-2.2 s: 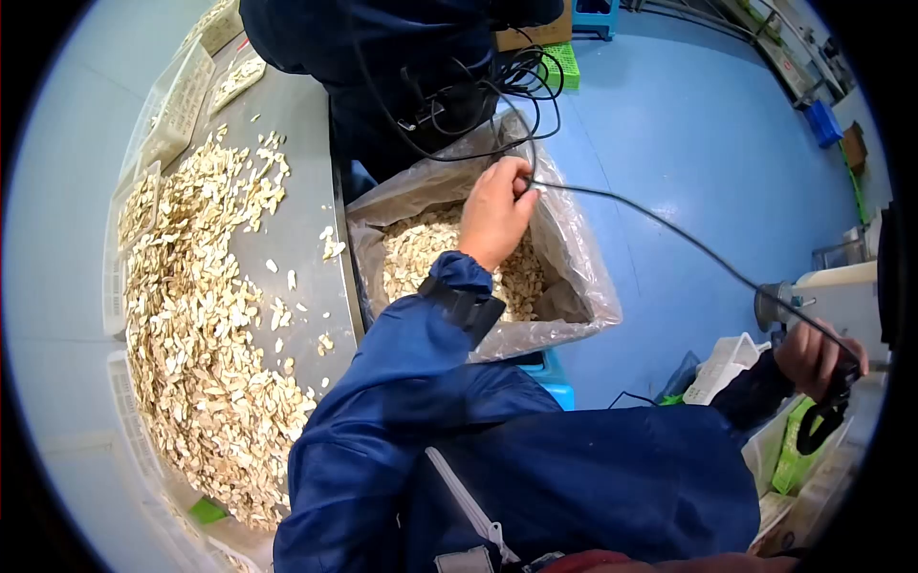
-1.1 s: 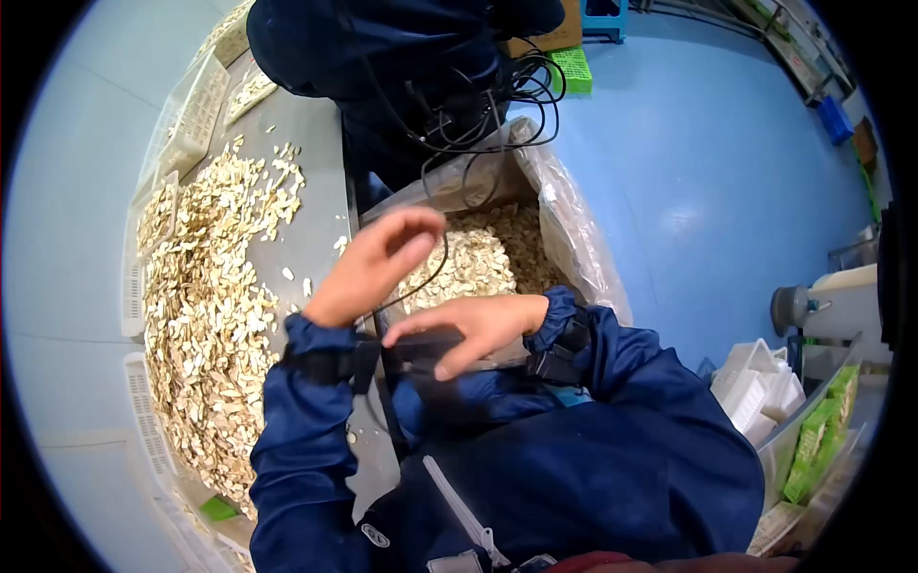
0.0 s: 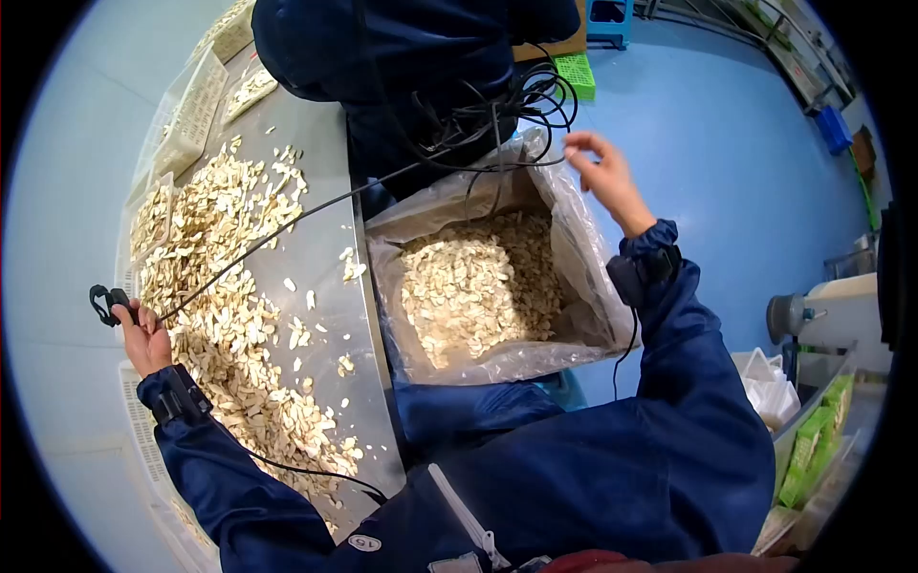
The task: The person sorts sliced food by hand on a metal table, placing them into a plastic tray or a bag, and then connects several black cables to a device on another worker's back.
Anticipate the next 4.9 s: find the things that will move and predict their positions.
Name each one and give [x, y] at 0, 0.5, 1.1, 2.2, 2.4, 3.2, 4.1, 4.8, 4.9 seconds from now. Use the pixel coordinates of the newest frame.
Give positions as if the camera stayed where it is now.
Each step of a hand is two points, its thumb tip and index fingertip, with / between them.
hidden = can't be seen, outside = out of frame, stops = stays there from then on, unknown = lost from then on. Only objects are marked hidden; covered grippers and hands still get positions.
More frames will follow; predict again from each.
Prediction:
black wrist camera with strap: [109, 304] [155, 314] [249, 367] [102, 479] [113, 471] [238, 369] [489, 199] [482, 211] [481, 213]
bundle of black cables: [514, 109] [507, 115] [493, 119] [495, 116] [497, 115] [516, 114] [518, 114] [507, 108] [506, 107]
teal binder clip: hidden [559, 183] [495, 183] [509, 180] [500, 174] hidden hidden hidden hidden
left hand: [113, 307]/[129, 302] [162, 320]/[175, 320] [256, 375]/[259, 378] [113, 481]/[133, 482] [125, 477]/[146, 476] [267, 383]/[257, 321] [492, 213]/[497, 212] [487, 222]/[483, 209] [486, 224]/[483, 211]
right hand: [568, 151]/[565, 140] [534, 153]/[521, 128] [492, 150]/[480, 144] [484, 173]/[484, 141] [496, 135]/[480, 137] [504, 147]/[503, 158] [499, 143]/[488, 159] [495, 118]/[495, 138] [496, 116]/[495, 141]

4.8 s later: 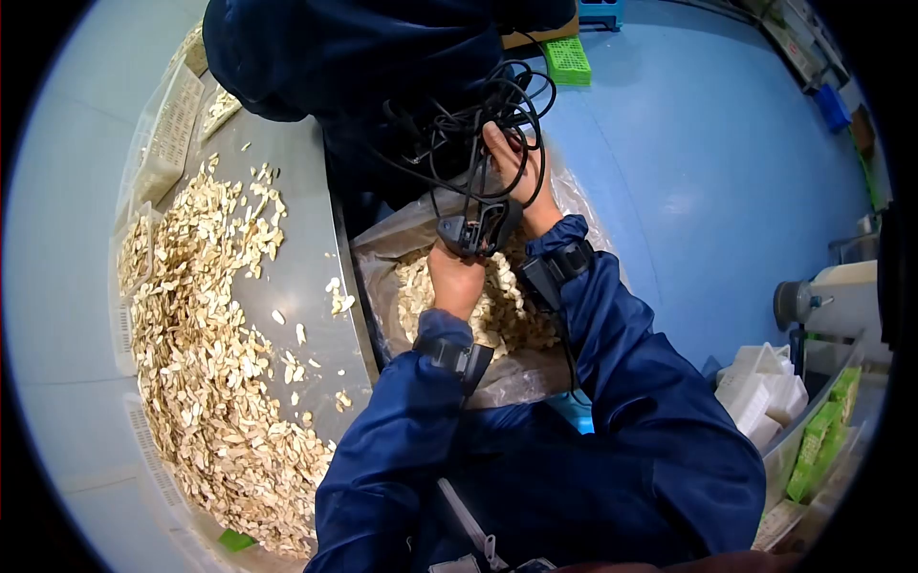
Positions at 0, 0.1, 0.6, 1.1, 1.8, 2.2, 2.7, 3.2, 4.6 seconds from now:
black wrist camera with strap: [476, 231] [475, 232] [467, 249] [464, 283] [43, 288] hidden [72, 200] [135, 151] [135, 147]
bundle of black cables: [499, 112] [498, 112] [498, 114] [510, 89] [513, 98] [510, 104] [531, 59] [526, 45] [535, 52]
left hand: [482, 243]/[478, 228] [481, 244]/[477, 230] [478, 259]/[474, 245] [465, 297]/[468, 279] [53, 279]/[54, 289] unknown
right hand: [486, 126]/[487, 147] [487, 124]/[487, 151] [484, 122]/[484, 146] [493, 83]/[487, 106] [516, 178]/[504, 168] [463, 216]/[451, 218] [588, 73]/[572, 106] [580, 55]/[563, 71] [510, 55]/[523, 67]

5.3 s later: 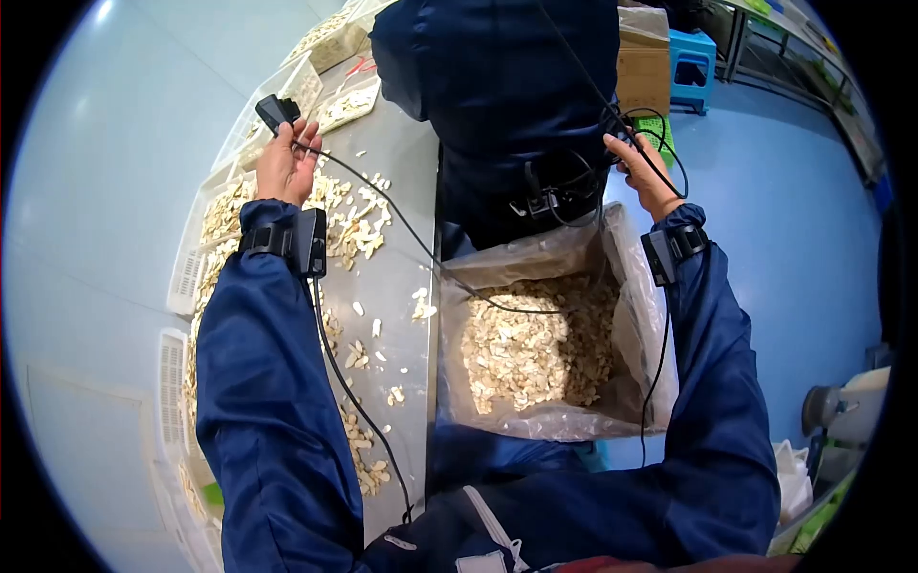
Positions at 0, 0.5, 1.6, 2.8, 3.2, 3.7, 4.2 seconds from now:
black wrist camera with strap: [277, 112] [276, 111] [255, 124] [380, 33] [380, 33] [380, 33] hidden
bundle of black cables: [620, 132] [622, 134] [624, 136] [625, 140] [617, 143] [613, 149] [610, 151]
left hand: [281, 124]/[297, 123] [277, 127]/[297, 122] [247, 141]/[260, 142] [345, 145]/[358, 139] [359, 135]/[371, 143] [587, 173]/[587, 166] [615, 173]/[596, 135]
right hand: [606, 136]/[615, 133] [605, 138]/[616, 142] [611, 140]/[620, 135] [607, 155]/[613, 147] [602, 155]/[609, 149] [606, 154]/[609, 153] [621, 179]/[620, 156]

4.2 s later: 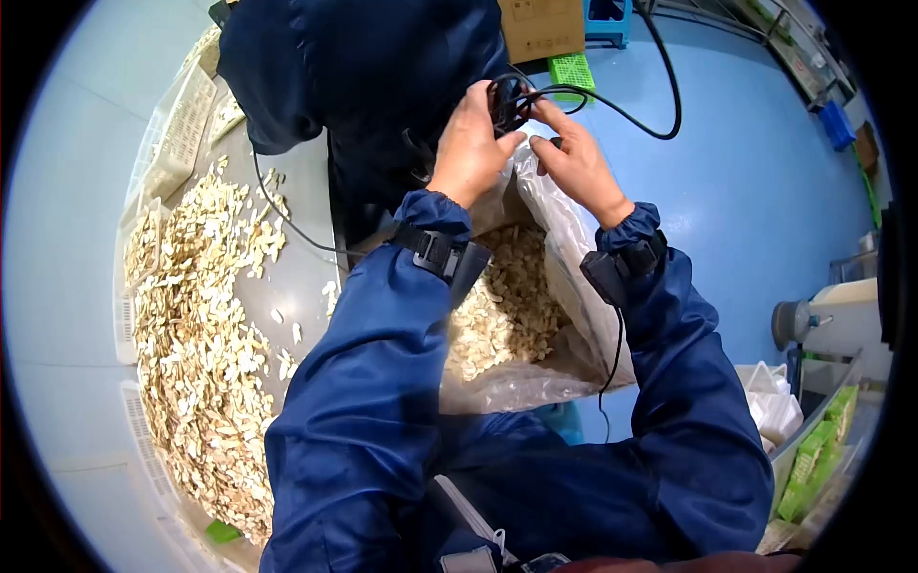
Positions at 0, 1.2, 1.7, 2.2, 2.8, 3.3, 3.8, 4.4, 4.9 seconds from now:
bundle of black cables: [511, 103] [502, 116] [498, 128] [500, 107] [503, 110] [499, 115] [513, 122] [515, 133] [507, 135]
teal binder clip: hidden hidden hidden [546, 185] [551, 146] [533, 164] [530, 146] [554, 158] [530, 167]
left hand: [520, 130]/[489, 85] [399, 128]/[389, 127] [459, 150]/[452, 115] [500, 115]/[471, 88] [480, 116]/[483, 85] [493, 125]/[486, 113] [516, 161]/[500, 116] [533, 153]/[513, 145] [526, 159]/[519, 166]
right hand: [528, 139]/[526, 105] [494, 146]/[521, 92] [498, 158]/[510, 107] [521, 192]/[524, 146] [537, 151]/[525, 121] [520, 172]/[518, 139] [524, 156]/[512, 147] [553, 167]/[538, 126] [516, 172]/[521, 120]

